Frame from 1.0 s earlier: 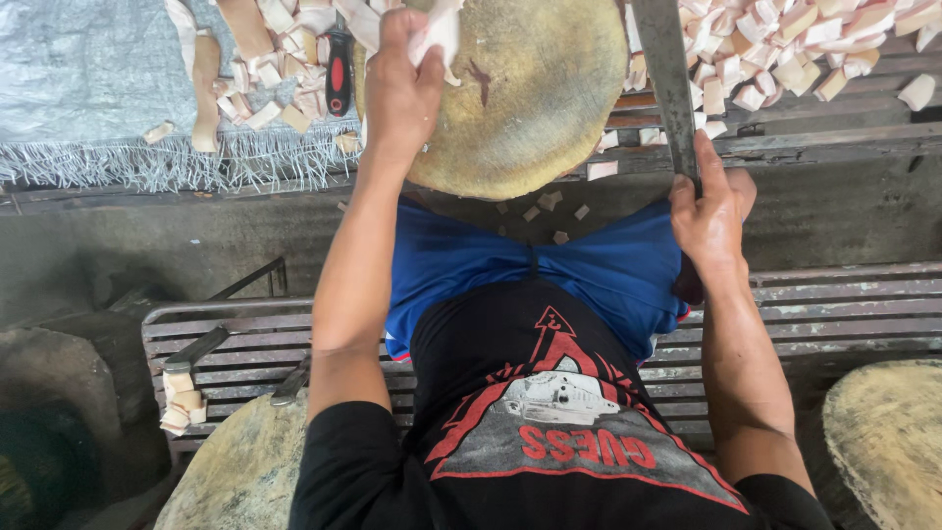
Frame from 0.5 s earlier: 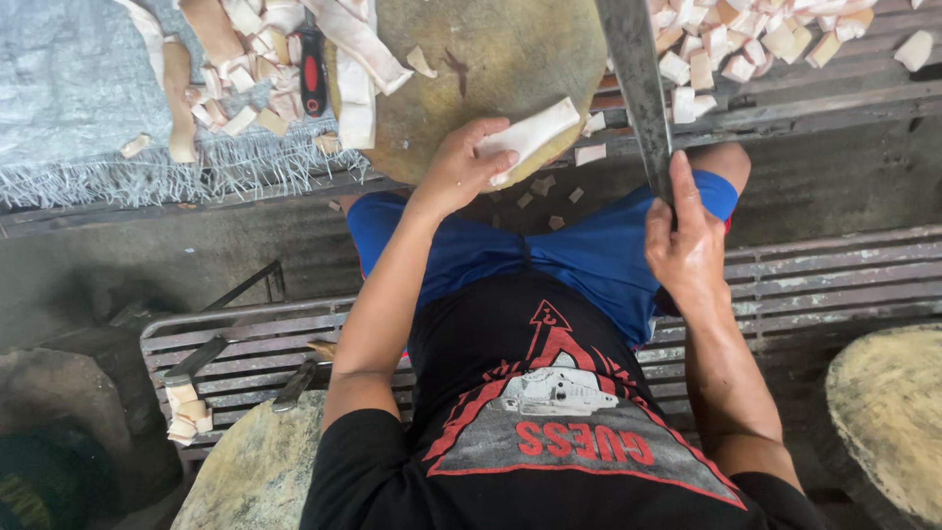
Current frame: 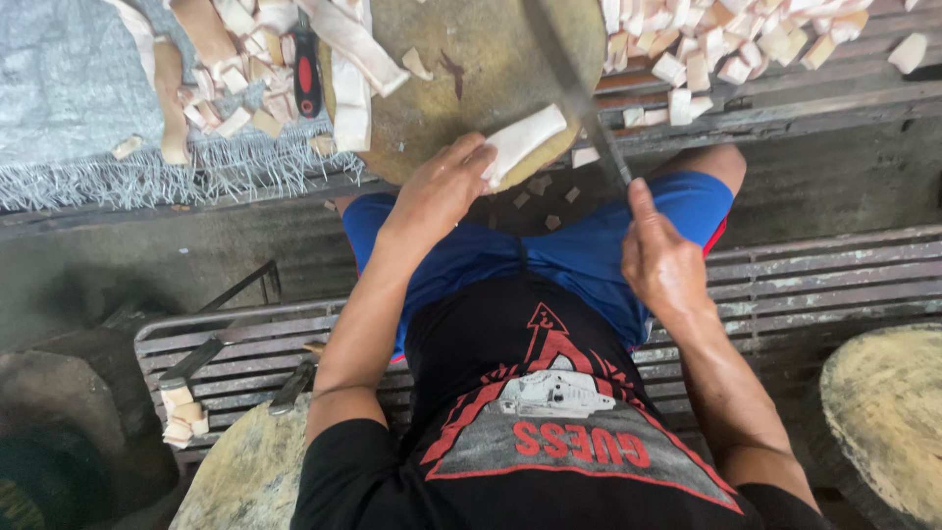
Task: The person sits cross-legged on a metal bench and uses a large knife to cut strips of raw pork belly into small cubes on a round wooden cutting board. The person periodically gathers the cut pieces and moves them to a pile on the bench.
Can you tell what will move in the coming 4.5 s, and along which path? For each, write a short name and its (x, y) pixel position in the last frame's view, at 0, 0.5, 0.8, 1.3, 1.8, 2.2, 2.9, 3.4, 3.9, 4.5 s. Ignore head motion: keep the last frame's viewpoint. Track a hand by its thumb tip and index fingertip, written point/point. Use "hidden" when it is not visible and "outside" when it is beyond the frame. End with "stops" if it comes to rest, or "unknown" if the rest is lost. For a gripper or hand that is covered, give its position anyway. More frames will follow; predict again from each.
large knife: (580, 96) (606, 91) (547, 100) (536, 108) (532, 107) (507, 134) (587, 48) (657, 55) (663, 84) (569, 95)
long white pork strip: (350, 94) (350, 94) (350, 94) (350, 94) (350, 94) (350, 94) (351, 79) (354, 59) (517, 93) (524, 137)
bunch of pork cubes: hidden hidden hidden (545, 91) (545, 91) (545, 91) (581, 5) hidden hidden hidden
left hand: (486, 186)/(492, 148) (472, 183)/(491, 154) (477, 179)/(495, 149) (482, 179)/(498, 150) (484, 176)/(499, 150) (486, 178)/(496, 155) (360, 120)/(322, 83) (371, 82)/(358, 41) (459, 134)/(463, 95) (470, 191)/(463, 154)
right hand: (637, 229)/(646, 183) (646, 224)/(659, 179) (623, 225)/(623, 175) (621, 231)/(618, 185) (621, 237)/(618, 189) (600, 246)/(589, 200) (655, 166)/(650, 114) (677, 146)/(690, 96) (671, 185)/(694, 135) (632, 224)/(633, 172)

